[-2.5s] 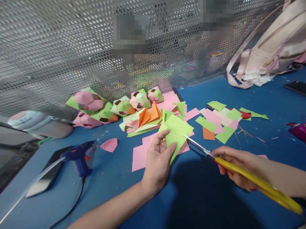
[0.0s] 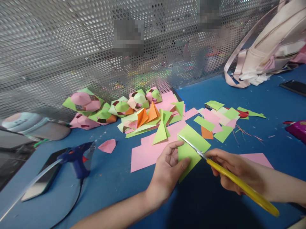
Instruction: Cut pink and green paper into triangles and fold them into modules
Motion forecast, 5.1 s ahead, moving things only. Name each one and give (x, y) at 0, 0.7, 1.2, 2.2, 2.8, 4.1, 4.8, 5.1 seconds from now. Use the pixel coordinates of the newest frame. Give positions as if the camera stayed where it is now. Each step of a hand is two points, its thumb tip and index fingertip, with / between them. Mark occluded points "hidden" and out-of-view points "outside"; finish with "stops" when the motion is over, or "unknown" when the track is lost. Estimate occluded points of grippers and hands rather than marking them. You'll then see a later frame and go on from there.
scissors with yellow and red handles: (224, 172) (222, 169) (220, 138) (222, 135) stops
folded green paper: (189, 153) (188, 157) (178, 146) (176, 145) (167, 132) (176, 117) stops
green rectangular paper offcut: (196, 137) (190, 138) (190, 138) (192, 133) (202, 109) stops
green paper triangle: (161, 133) (161, 133) (161, 133) (161, 133) (163, 121) (164, 111) stops
pink paper sheet: (148, 155) (148, 155) (148, 155) (148, 155) (148, 155) (174, 148) (173, 155) (181, 165)
left hand: (189, 158)/(182, 145) (190, 159)/(184, 145) (181, 149)/(172, 132) (177, 150)/(177, 135) (163, 136)/(162, 126) (173, 151)/(172, 141) (166, 147)/(168, 138) (174, 154)/(176, 144)
right hand: (213, 180)/(206, 165) (212, 156)/(208, 163) (226, 143)/(223, 133) (202, 135)/(199, 135) (209, 127)/(208, 122) (207, 137)/(205, 135) (200, 144)/(195, 132) (200, 143)/(197, 132)

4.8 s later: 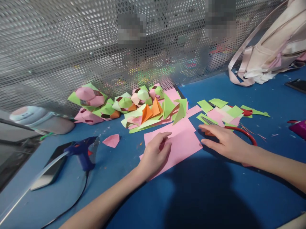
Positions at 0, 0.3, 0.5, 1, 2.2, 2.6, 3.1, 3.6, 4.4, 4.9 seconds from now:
pink paper sheet: (178, 149) (189, 156) (189, 149) (190, 142) (213, 162) (215, 164) (217, 174) (219, 178) (220, 183) (221, 184)
left hand: (170, 142)/(171, 134) (177, 149)/(179, 140) (168, 145)/(168, 138) (168, 142)/(166, 134) (171, 140)/(174, 139) (178, 150)/(177, 143) (178, 151)/(180, 154) (175, 154)/(179, 156) stops
right hand: (203, 141)/(199, 128) (203, 140)/(200, 128) (207, 132)/(205, 121) (210, 123)/(207, 111) (211, 151)/(216, 147) (194, 140)/(193, 142) (193, 152)/(190, 154) (195, 161)/(189, 160) (199, 164)/(190, 164) (199, 166)/(187, 168)

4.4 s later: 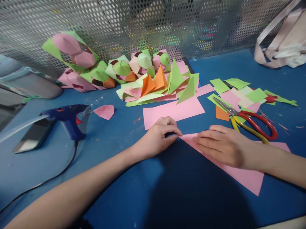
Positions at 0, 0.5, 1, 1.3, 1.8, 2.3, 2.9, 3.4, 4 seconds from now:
pink paper sheet: (232, 170) (232, 172) (233, 172) (234, 173) (237, 177) (241, 178) (241, 180) (248, 186) (225, 163)
left hand: (178, 135)/(184, 138) (178, 135)/(183, 138) (178, 135)/(184, 138) (177, 135)/(184, 138) (178, 137)/(184, 138) (197, 169)/(195, 156) (197, 165)/(196, 149) (205, 186)/(206, 153) (205, 191)/(206, 154)
right hand: (207, 148)/(196, 147) (206, 150)/(192, 150) (206, 148)/(194, 147) (205, 149)/(194, 146) (210, 152)/(194, 145) (208, 155)/(195, 147) (210, 157)/(196, 147) (208, 154)/(195, 142) (218, 143)/(207, 128)

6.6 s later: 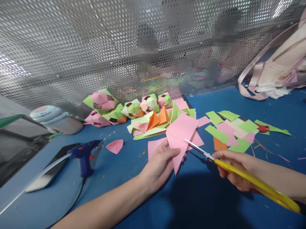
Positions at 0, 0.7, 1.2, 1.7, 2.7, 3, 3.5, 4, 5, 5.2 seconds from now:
scissors with yellow and red handles: hidden (236, 178) (237, 179) (235, 184) (232, 192) (233, 192) (233, 189) (235, 177) (236, 171) (234, 165)
pink paper sheet: (182, 134) (188, 139) (188, 139) (188, 142) (191, 145) (194, 145) (197, 156) stops
pink paper triangle: hidden hidden hidden hidden (189, 169) (191, 173) (193, 176) (163, 128) (164, 112) (164, 112)
left hand: (183, 150)/(182, 139) (189, 157)/(188, 141) (190, 159)/(188, 141) (193, 161)/(192, 146) (199, 171)/(198, 161) (203, 175)/(202, 163) (205, 177)/(204, 164) (168, 130)/(164, 126) (177, 140)/(175, 134) (190, 152)/(189, 143)

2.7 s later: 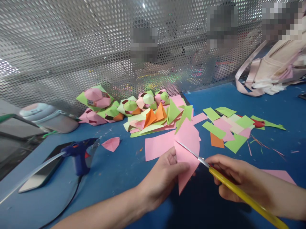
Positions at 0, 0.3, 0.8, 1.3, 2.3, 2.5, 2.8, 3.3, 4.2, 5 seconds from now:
scissors with yellow and red handles: (228, 184) (228, 184) (229, 182) (231, 171) (232, 165) (230, 160) (229, 145) (229, 144) (232, 143) (232, 143)
pink paper sheet: (188, 140) (190, 140) (193, 151) (193, 151) (193, 151) (193, 151) (197, 150) (198, 152) (208, 162) (214, 176)
pink paper triangle: (185, 164) (188, 168) (189, 171) (160, 124) (160, 108) stops
left hand: (195, 165)/(194, 156) (199, 169)/(198, 158) (201, 171)/(200, 159) (164, 127)/(160, 122) (174, 136)/(172, 130) (187, 148)/(186, 139) (187, 148)/(189, 139) (194, 143)/(198, 137) (188, 150)/(189, 146) (187, 165)/(193, 158)
right hand: (210, 160)/(216, 176) (212, 168)/(215, 177) (213, 178)/(213, 179) (218, 158)/(217, 169) (215, 153)/(213, 159) (220, 160)/(215, 144) (231, 147)/(228, 141) (231, 148)/(227, 138) (209, 149)/(202, 137) (211, 156)/(209, 165)

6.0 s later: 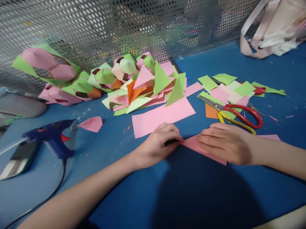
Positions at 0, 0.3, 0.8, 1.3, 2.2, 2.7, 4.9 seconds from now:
pink paper sheet: (203, 148) (202, 147) (201, 145) (201, 145) (210, 135) (205, 143) (176, 106)
left hand: (178, 141)/(184, 144) (177, 141)/(184, 144) (176, 141)/(184, 144) (176, 142)/(185, 145) (201, 172)/(199, 152) (202, 166)/(196, 152) (182, 120)/(178, 111)
right hand: (208, 146)/(202, 147) (208, 149)/(203, 148) (210, 149)/(203, 150) (211, 152)/(204, 152) (210, 154)/(196, 145) (220, 147)/(208, 136) (230, 111)/(226, 97)

